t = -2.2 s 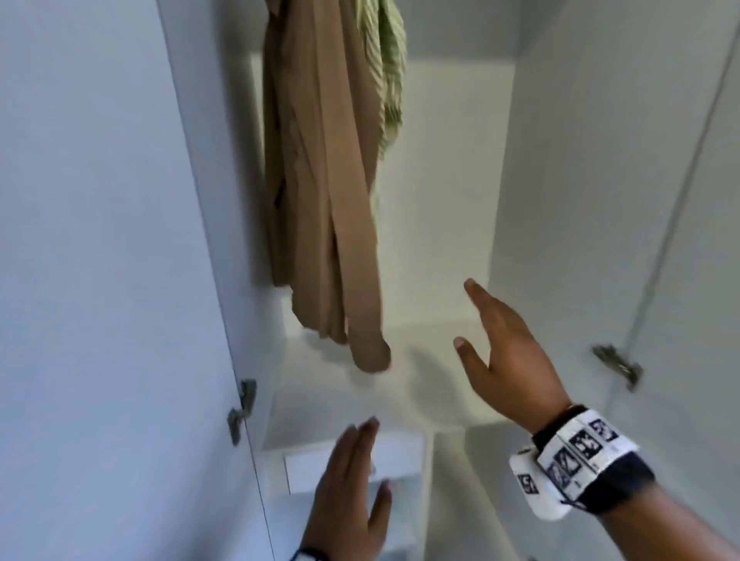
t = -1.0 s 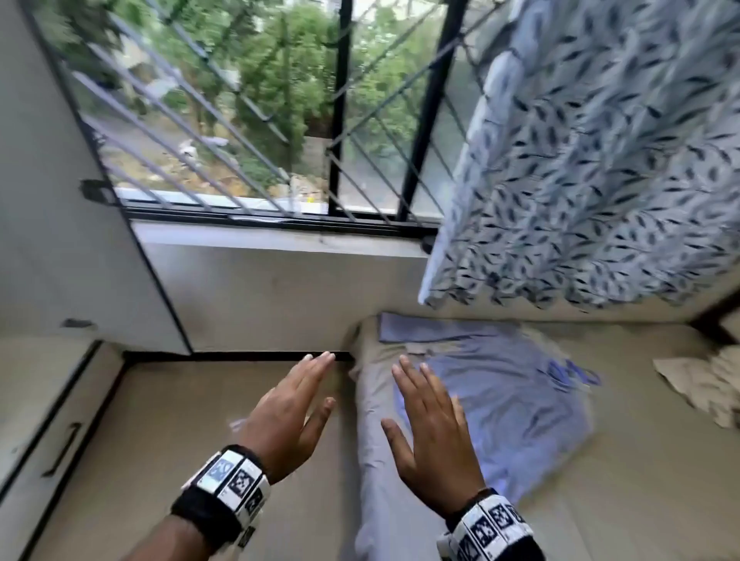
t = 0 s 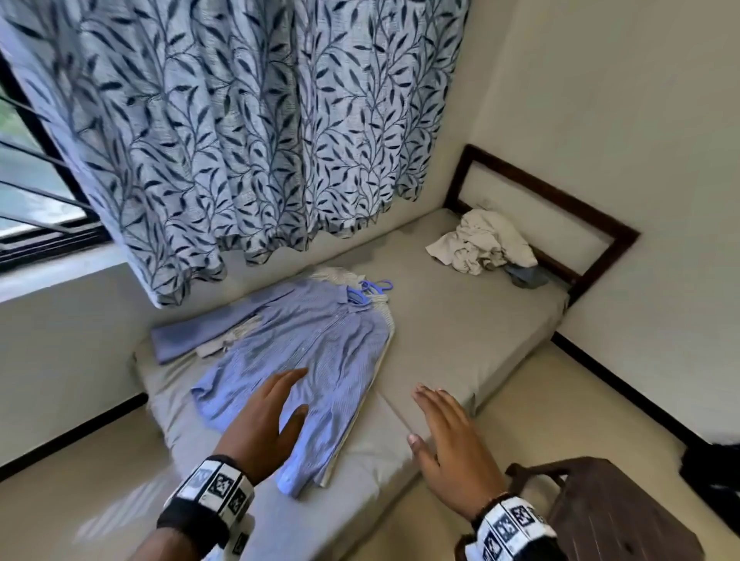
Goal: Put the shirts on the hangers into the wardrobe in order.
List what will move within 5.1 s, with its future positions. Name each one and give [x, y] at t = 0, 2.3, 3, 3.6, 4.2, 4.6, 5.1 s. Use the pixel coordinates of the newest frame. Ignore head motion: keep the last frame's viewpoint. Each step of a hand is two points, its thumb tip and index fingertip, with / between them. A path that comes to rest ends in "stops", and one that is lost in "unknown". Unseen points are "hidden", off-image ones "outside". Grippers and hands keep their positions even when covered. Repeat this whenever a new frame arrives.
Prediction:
blue striped shirt on a blue hanger: [303, 359] [317, 353] [403, 281] [443, 228] [462, 220] [475, 222] [510, 249]
left hand: [305, 405]/[306, 372] [366, 315]/[352, 309] [377, 170]/[352, 178] [447, 95]/[438, 97] [533, 88]/[502, 86] [546, 96]/[514, 96] [517, 209]/[495, 217]
right hand: [414, 436]/[414, 394] [373, 285]/[372, 286] [494, 170]/[486, 157] [587, 104]/[579, 103] [606, 102]/[602, 95] [580, 127]/[572, 126] [620, 171]/[616, 167]

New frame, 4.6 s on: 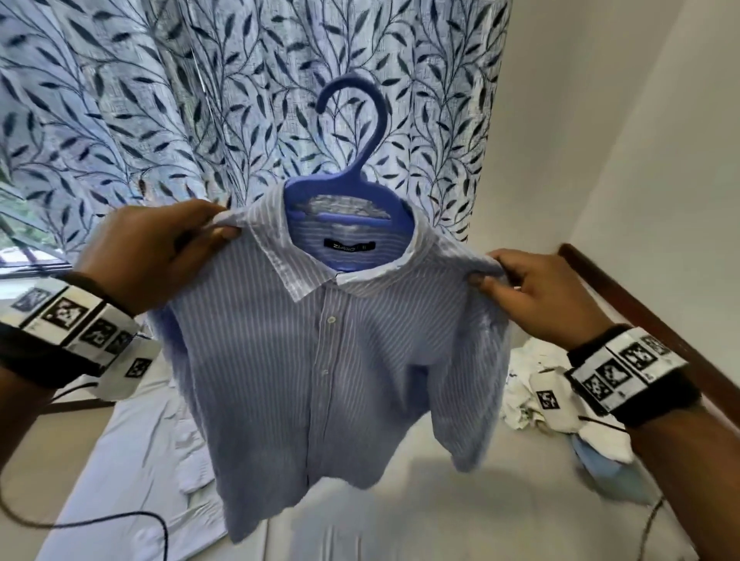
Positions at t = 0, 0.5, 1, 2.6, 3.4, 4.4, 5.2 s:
blue striped shirt on a blue hanger: [326, 370] [369, 435] [410, 523] [397, 449] [395, 450] [401, 460] [401, 459]
left hand: [226, 227]/[221, 218] [200, 392]/[209, 387] [202, 456]/[220, 431] [357, 388]/[341, 369] outside outside [364, 515]/[348, 492]
right hand: [476, 277]/[471, 271] [496, 397]/[484, 384] unknown

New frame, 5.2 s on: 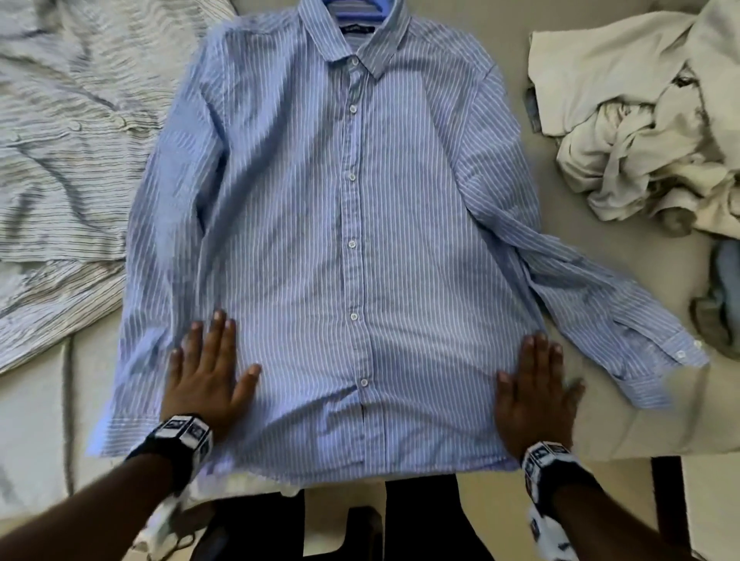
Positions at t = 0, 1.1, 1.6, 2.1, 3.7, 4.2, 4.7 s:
blue striped shirt on a blue hanger: [354, 249] hidden hidden hidden [360, 252] [360, 252] [336, 253]

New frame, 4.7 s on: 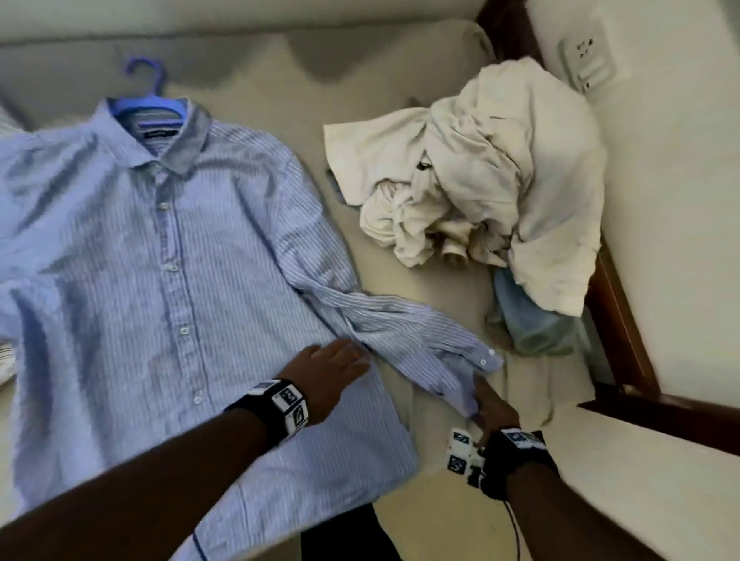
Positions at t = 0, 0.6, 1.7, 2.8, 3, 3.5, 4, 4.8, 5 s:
blue striped shirt on a blue hanger: [185, 335] [190, 332] [166, 321] [192, 326] [190, 322] [190, 322] [190, 322] [186, 340] [197, 341]
left hand: [323, 403]/[355, 373] [331, 401]/[351, 392] [224, 420]/[232, 424] [317, 236]/[305, 179] [321, 248]/[324, 205] [284, 221]/[281, 183] [318, 280]/[323, 245] outside outside
right hand: [477, 378]/[475, 396] [543, 346]/[540, 347] [478, 452]/[473, 449] [549, 378]/[545, 380] [510, 355]/[525, 342] [468, 350]/[490, 334] [389, 315]/[414, 289] [292, 428]/[300, 417] [370, 421]/[385, 431]

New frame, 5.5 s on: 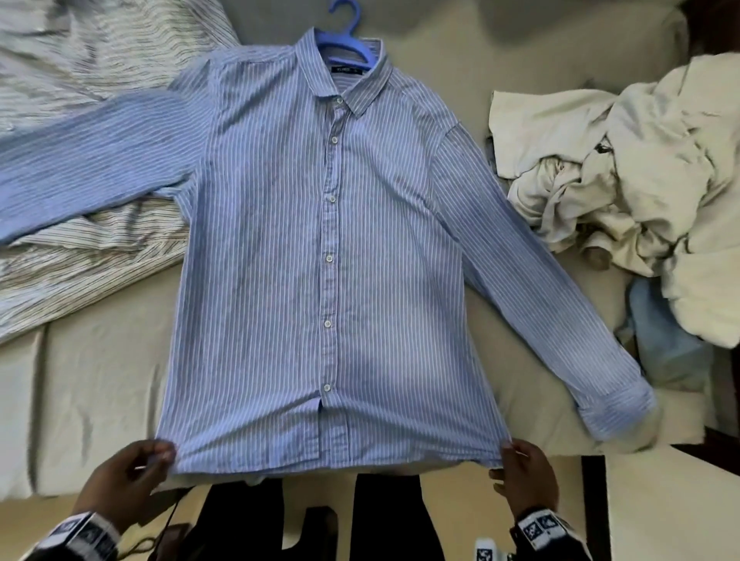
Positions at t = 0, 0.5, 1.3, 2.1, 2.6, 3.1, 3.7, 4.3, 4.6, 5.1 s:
left hand: [161, 469]/[166, 460] [199, 442]/[180, 439] [331, 326]/[338, 286] [271, 206]/[263, 166] [232, 117]/[210, 67] [215, 85]/[180, 63] unknown
right hand: [502, 442]/[502, 448] [493, 440]/[508, 413] [340, 303]/[348, 265] [413, 183]/[430, 153] [412, 123]/[417, 113] [419, 84]/[438, 92] unknown

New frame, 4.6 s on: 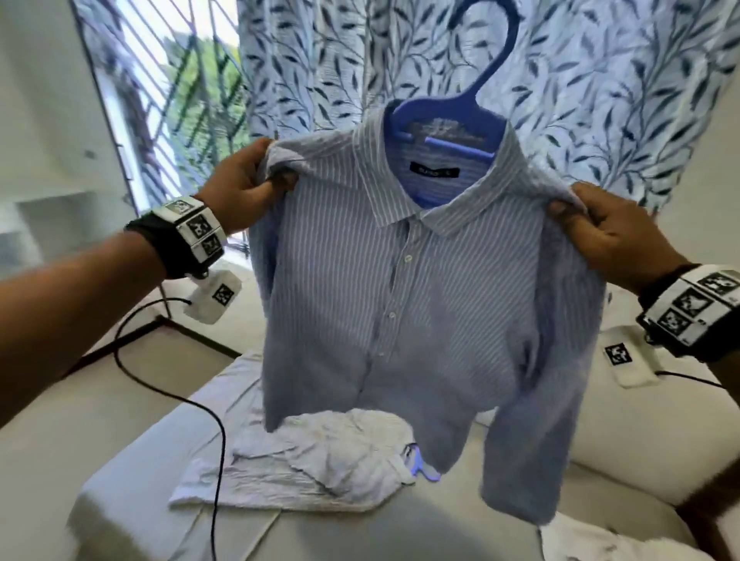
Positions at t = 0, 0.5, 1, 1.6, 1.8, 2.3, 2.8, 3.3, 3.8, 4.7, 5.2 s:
blue striped shirt on a blue hanger: [399, 312] [225, 327] [10, 301] outside outside outside outside outside outside outside hidden
left hand: [292, 170]/[296, 159] [67, 263]/[78, 262] outside outside outside outside outside outside outside outside unknown
right hand: [557, 201]/[568, 222] [362, 169]/[381, 187] [141, 136]/[182, 161] outside/[42, 145] outside/[30, 146] [19, 137]/[44, 153] outside/[20, 126] outside outside outside/[4, 36] unknown

